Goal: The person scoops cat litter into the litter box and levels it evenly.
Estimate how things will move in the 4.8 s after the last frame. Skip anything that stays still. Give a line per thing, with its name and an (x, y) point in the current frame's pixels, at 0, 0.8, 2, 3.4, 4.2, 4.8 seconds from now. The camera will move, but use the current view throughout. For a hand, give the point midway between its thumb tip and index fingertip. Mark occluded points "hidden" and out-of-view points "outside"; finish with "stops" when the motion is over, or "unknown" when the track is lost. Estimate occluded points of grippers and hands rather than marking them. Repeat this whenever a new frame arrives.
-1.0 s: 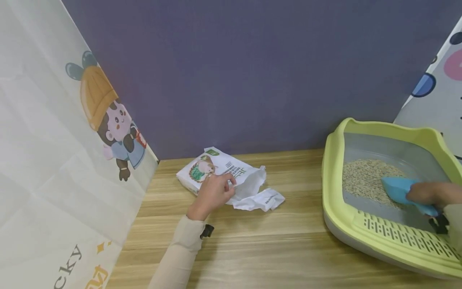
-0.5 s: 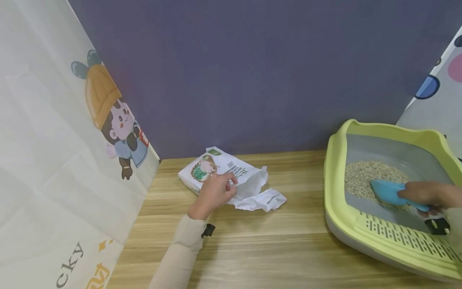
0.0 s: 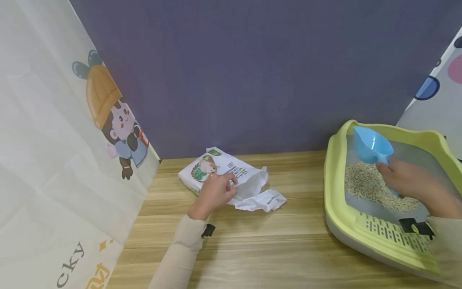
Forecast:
blue plastic scoop: (375, 149) (289, 149) (289, 165) stops
left hand: (236, 187) (237, 186) (239, 190) (231, 205) (210, 199) (208, 192)
right hand: (384, 170) (295, 172) (292, 181) (265, 170) (262, 179) (263, 176)

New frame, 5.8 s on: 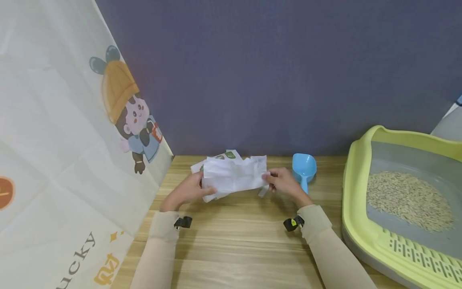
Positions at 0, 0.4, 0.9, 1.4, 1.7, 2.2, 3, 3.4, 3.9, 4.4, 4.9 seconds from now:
white bag clip: (266, 188) (266, 188) (266, 188) (266, 188) (266, 188) (266, 188) (269, 184) (268, 185) (268, 198) (273, 196) (261, 202)
left hand: (216, 184) (212, 186) (214, 187) (215, 197) (213, 190) (231, 198) (226, 191) (223, 186) (225, 190) (236, 190) (238, 191)
right hand: (269, 181) (268, 181) (266, 178) (267, 182) (267, 183) (269, 176) (276, 184) (277, 184) (278, 195) (280, 194) (268, 201)

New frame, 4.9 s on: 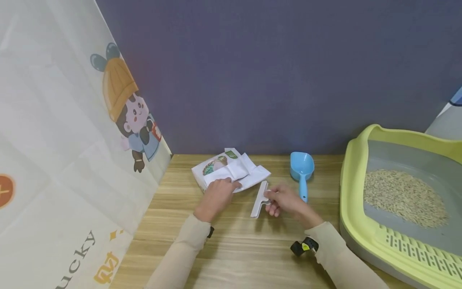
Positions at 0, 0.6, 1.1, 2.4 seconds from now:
white bag clip: (260, 199) (254, 197) (252, 188) hidden
right hand: (267, 198) (262, 193) (262, 185) unknown

